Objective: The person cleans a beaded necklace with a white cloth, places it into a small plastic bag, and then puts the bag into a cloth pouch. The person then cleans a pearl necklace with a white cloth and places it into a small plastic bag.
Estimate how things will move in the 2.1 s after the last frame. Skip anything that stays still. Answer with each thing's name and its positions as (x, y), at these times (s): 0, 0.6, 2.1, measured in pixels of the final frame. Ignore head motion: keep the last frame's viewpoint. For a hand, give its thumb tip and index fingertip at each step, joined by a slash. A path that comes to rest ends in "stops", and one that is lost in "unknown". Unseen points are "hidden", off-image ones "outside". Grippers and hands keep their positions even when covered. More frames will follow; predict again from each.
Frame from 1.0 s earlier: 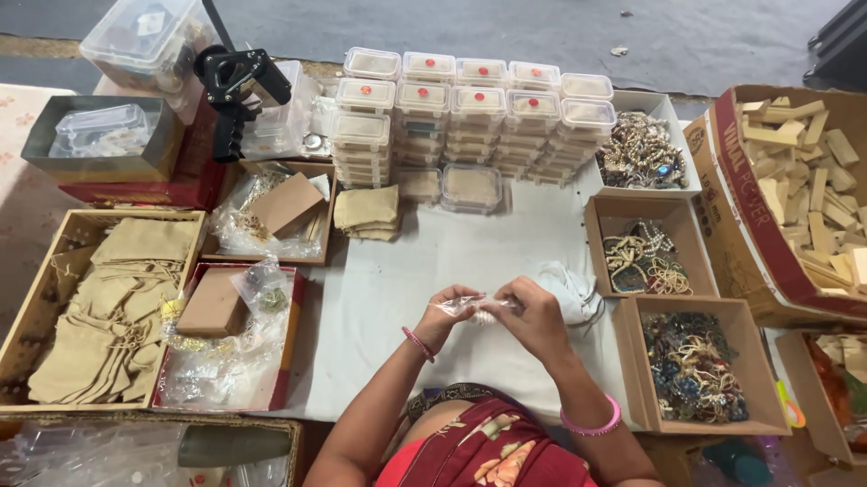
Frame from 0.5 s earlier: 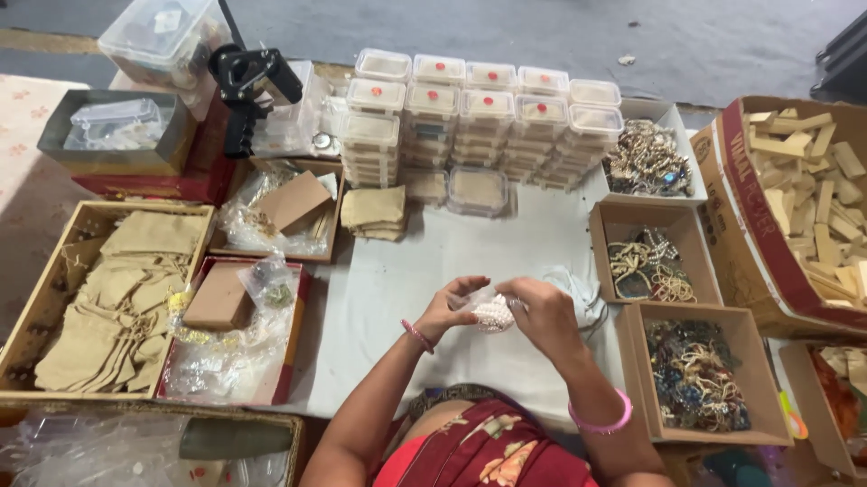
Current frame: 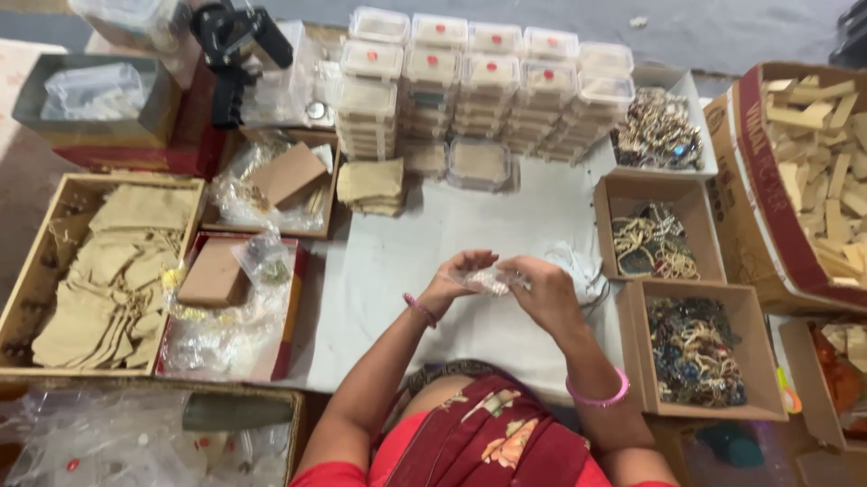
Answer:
left hand: (483, 288)/(489, 261) (480, 285)/(480, 282) (482, 261)/(492, 252)

